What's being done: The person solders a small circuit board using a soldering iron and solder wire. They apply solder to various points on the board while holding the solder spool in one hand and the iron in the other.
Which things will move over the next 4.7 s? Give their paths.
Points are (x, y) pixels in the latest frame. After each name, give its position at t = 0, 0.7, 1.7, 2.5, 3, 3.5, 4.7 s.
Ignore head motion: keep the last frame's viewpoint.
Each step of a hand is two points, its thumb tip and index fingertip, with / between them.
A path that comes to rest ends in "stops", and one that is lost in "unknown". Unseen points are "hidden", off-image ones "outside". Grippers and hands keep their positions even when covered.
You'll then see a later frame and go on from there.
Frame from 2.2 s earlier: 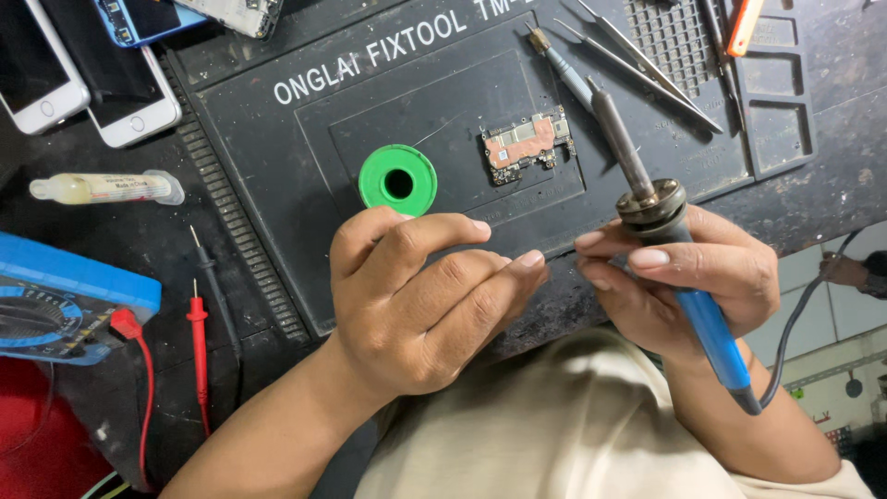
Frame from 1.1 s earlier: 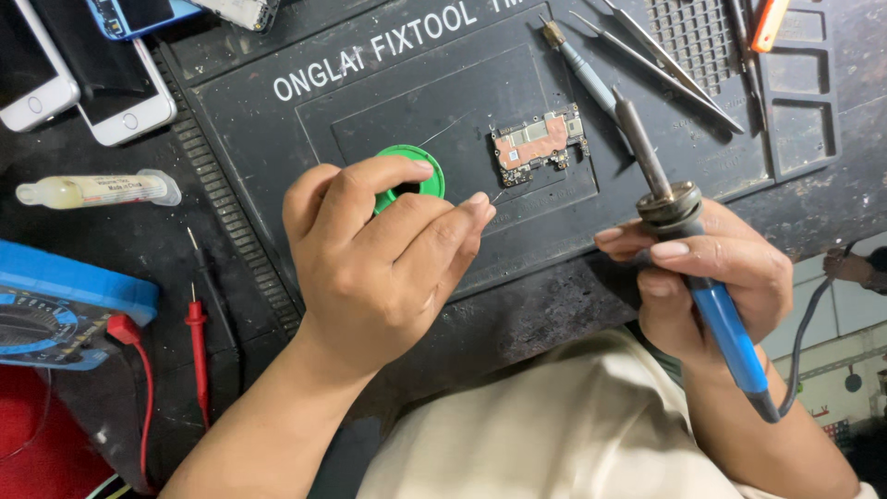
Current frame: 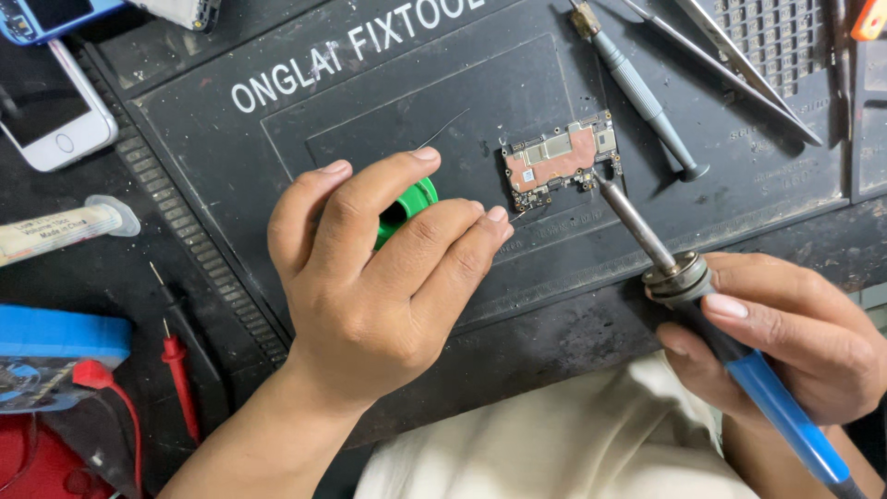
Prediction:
blue-handled soldering iron: (712, 326) (732, 328) (766, 312) (685, 342) (684, 340) (688, 336) (649, 325)
small circuit board with copper foil: (559, 159) (565, 160) (564, 158) (542, 169) (535, 164) stops
green solder spool: (394, 211) (407, 196) hidden hidden (388, 206) (405, 192) (405, 192)
short piece of thin wire: (518, 216) (589, 201) hidden hidden hidden hidden hidden
left hand: (489, 204)/(486, 233) (552, 190)/(560, 208) (551, 173)/(552, 189) (521, 186)/(527, 198) (508, 192)/(514, 204) (513, 187)/(517, 197) (524, 199)/(523, 204)
right hand: (672, 331)/(715, 289) (683, 315)/(734, 278) (738, 298)/(776, 301) (638, 326)/(684, 312) (642, 319)/(692, 309) (645, 312)/(698, 310) (603, 309)/(654, 300)

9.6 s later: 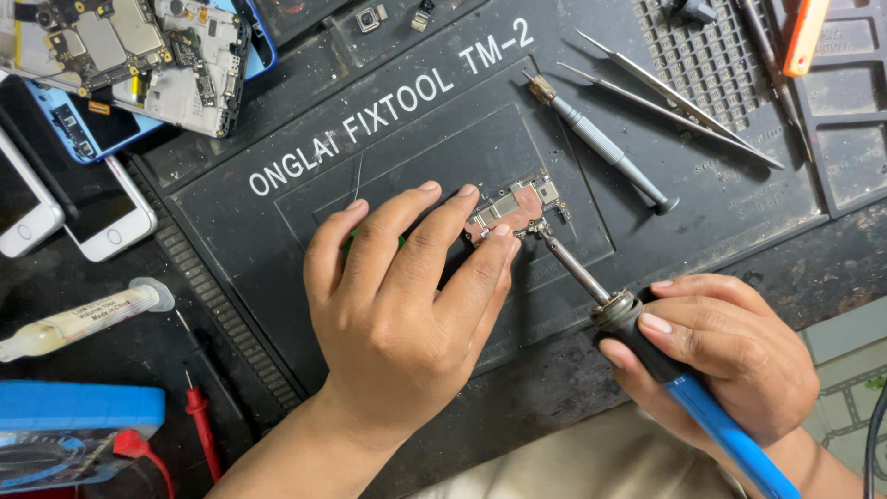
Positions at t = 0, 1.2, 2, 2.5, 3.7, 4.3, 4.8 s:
blue-handled soldering iron: (657, 355) (700, 323) (699, 325) (697, 325) (696, 319) stops
left hand: (497, 242)/(503, 242) (490, 230)/(505, 251) (482, 229)/(497, 241) (481, 227)/(493, 242) (483, 229)/(495, 243) stops
right hand: (608, 342)/(654, 330) (658, 306)/(688, 287) (658, 303)/(686, 294) (655, 306)/(683, 296) (650, 302)/(685, 281) stops

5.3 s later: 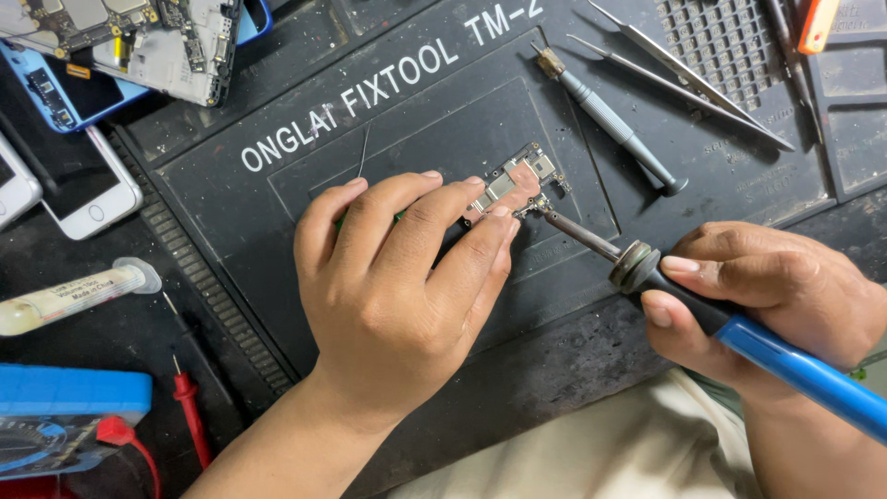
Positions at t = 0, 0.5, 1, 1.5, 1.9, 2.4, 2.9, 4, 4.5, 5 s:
blue-handled soldering iron: (697, 305) (695, 305) (696, 306) (695, 306) (695, 307) (695, 307) (723, 306) (741, 294) (794, 288) (751, 268)
left hand: (489, 215)/(497, 227) (490, 216)/(496, 226) (487, 214)/(496, 226) (490, 216)/(496, 226) (487, 214)/(496, 226) (490, 216)/(496, 226) (425, 186)/(427, 190) (433, 195)/(434, 200) (567, 339)/(555, 334) (554, 323)/(542, 326)
right hand: (647, 288)/(686, 269) (643, 289)/(682, 269) (647, 290)/(686, 269) (646, 288)/(685, 269) (648, 297)/(682, 265) (647, 291)/(687, 266) (675, 283)/(706, 264) (692, 267)/(716, 246) (620, 307)/(708, 309) (611, 293)/(695, 281)

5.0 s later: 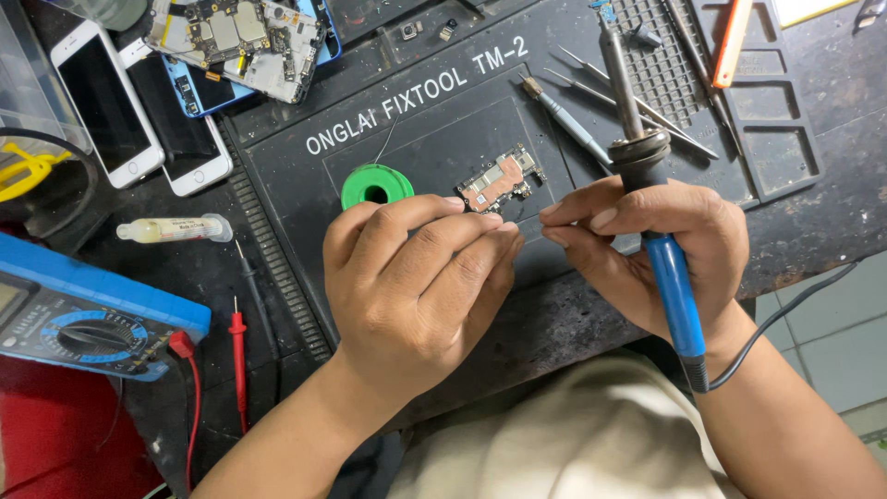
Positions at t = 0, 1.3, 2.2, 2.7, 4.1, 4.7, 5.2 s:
blue-handled soldering iron: (654, 215) (671, 249) (634, 253) (655, 222) (678, 271) (668, 267) (676, 290)
small circuit board with copper foil: (499, 180) (499, 180) (499, 180) (499, 180) (483, 180) stops
short piece of thin wire: (528, 219) (545, 229) (523, 248) (535, 242) (501, 230) hidden hidden
left hand: (508, 228)/(504, 240) (506, 237)/(520, 210) (509, 257)/(516, 251) (516, 254)/(513, 251) (469, 218)/(474, 234) (435, 197)/(439, 209) (409, 183)/(415, 201)
right hand: (565, 241)/(615, 222) (562, 255)/(610, 265) (536, 261)/(604, 276) (560, 244)/(643, 243) (627, 263)/(671, 247) (615, 260)/(668, 250) (626, 281)/(670, 267)

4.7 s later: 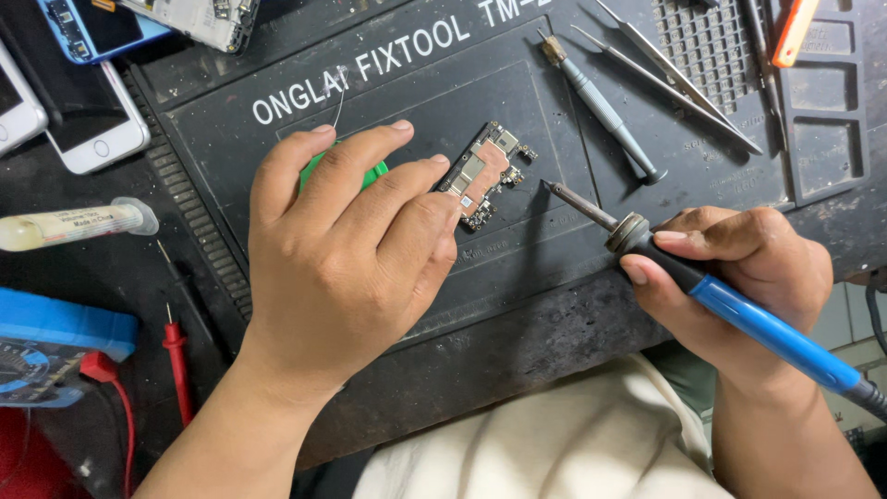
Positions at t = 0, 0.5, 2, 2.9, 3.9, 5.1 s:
blue-handled soldering iron: (686, 276) (702, 309) (637, 372) (653, 297) (604, 271) (605, 273)
left hand: (429, 195)/(434, 211) (402, 189)/(405, 206) (390, 216)/(391, 243) (410, 178)/(416, 210) (418, 170)/(420, 196) (418, 170)/(420, 196)
right hand: (626, 263)/(688, 256) (642, 293)/(696, 282) (584, 359)/(623, 345) (596, 276)/(642, 263) (550, 258)/(594, 244) (549, 258)/(593, 248)

